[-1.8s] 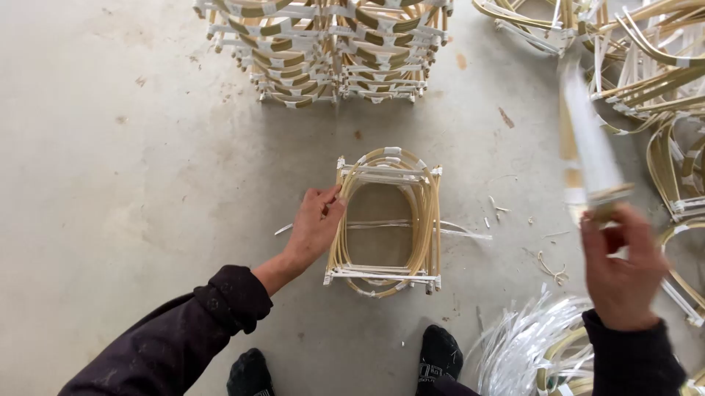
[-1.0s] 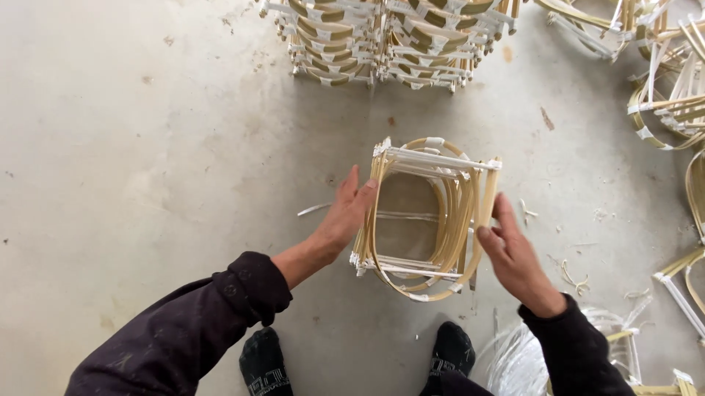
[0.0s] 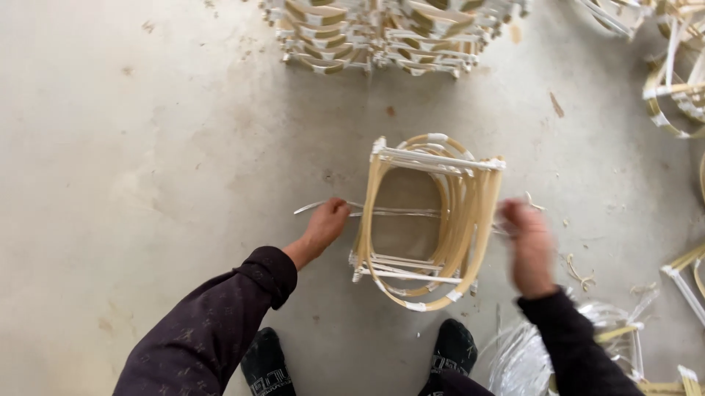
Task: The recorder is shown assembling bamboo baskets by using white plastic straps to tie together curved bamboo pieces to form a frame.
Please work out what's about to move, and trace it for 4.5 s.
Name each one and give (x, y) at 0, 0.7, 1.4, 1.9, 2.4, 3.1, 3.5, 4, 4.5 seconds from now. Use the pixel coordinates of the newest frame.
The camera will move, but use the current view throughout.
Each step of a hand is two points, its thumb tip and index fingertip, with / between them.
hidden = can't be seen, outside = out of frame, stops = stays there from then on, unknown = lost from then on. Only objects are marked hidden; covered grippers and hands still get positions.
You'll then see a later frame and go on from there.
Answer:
white plastic strap: (348, 206) (327, 207) (311, 210) (348, 211) (369, 211) (366, 234) (382, 223) (402, 216) (401, 239)
left hand: (349, 207)/(347, 205) (315, 208)/(320, 203) (335, 216)/(339, 214) (304, 209)/(311, 210) (322, 190)/(328, 191) (376, 206)/(384, 205) (385, 206)/(379, 211) (390, 199)/(377, 209) (390, 213)/(392, 216)
right hand: (526, 213)/(510, 204) (404, 224)/(399, 217) (399, 220)/(393, 208) (411, 223)/(407, 225) (416, 212)/(410, 206) (381, 216)/(376, 207) (392, 200)/(387, 191) (402, 190)/(406, 189) (383, 222)/(380, 218)

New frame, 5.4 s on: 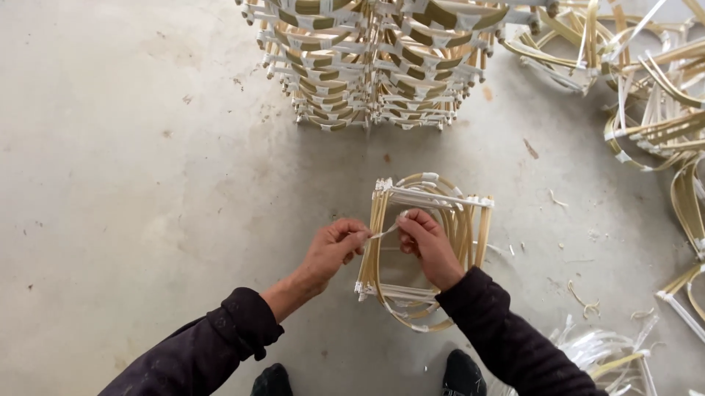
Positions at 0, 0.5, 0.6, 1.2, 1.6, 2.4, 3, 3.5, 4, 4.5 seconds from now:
white plastic strap: (382, 233) (379, 244) (379, 245) (380, 235) (374, 240) (376, 240) (372, 239) (370, 244) (367, 239) (363, 235)
white plastic strap: (496, 250) (496, 250) (496, 250) (496, 250) (496, 250) (496, 250) (496, 250) (496, 250) (496, 250) (444, 241)
left hand: (363, 235)/(367, 235) (358, 237)/(360, 247) (359, 234)/(360, 244) (371, 234)/(375, 238) (373, 248)/(373, 237) (367, 244)/(363, 244) (364, 243)/(363, 240) (364, 248)/(358, 244) (386, 244)/(383, 224) (396, 256)/(403, 244)
right hand: (403, 219)/(404, 225) (404, 230)/(406, 233) (404, 230)/(404, 233) (375, 241)/(374, 236) (378, 240)/(379, 238) (382, 237)/(384, 238) (374, 244)/(371, 244) (374, 240)/(369, 245) (406, 218)/(402, 211) (451, 245)/(455, 233)

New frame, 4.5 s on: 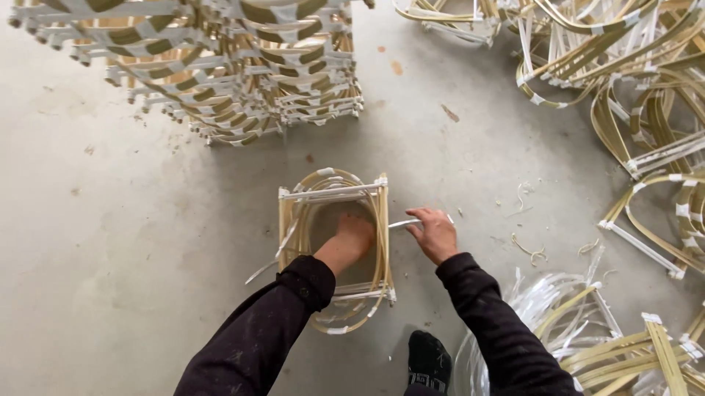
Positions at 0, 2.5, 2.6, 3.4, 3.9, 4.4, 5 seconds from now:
white plastic strap: (401, 223) hidden hidden hidden (410, 231) (403, 234) (413, 235)

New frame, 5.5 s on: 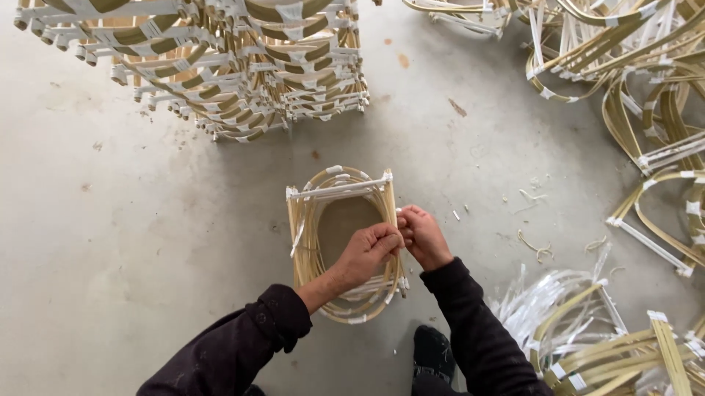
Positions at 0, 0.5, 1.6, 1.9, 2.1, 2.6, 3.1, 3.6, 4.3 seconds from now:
white plastic strap: (399, 220) (414, 229) (405, 226) (404, 220) (401, 233) (397, 233) (401, 236) (398, 229) (403, 237)
left hand: (397, 237)/(398, 248) (409, 230)/(409, 233) (401, 229)/(397, 231) (401, 226)/(395, 230) (400, 226)/(394, 231) (397, 222)/(393, 224) (401, 236)/(398, 235) (395, 240)/(394, 235) (314, 247)/(283, 223)
right hand: (401, 212)/(401, 216) (421, 227)/(417, 226) (413, 230)/(410, 223) (409, 225)/(406, 226) (406, 235)/(401, 229) (406, 236)/(397, 236) (408, 235)/(397, 237) (402, 233)/(402, 232) (412, 229)/(401, 226)

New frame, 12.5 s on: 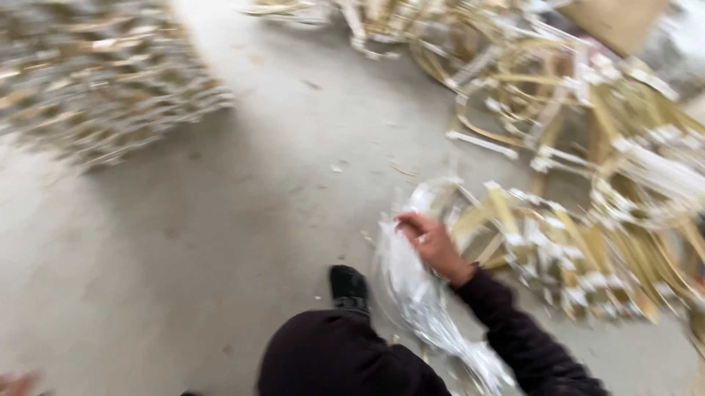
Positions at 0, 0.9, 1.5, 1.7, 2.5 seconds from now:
white plastic strap: hidden (420, 182) (240, 236) (209, 193) (285, 144)
right hand: (402, 231)/(395, 221) (413, 192)/(418, 190) (245, 227)/(231, 226) (210, 159)/(197, 158) (314, 102)/(307, 101)

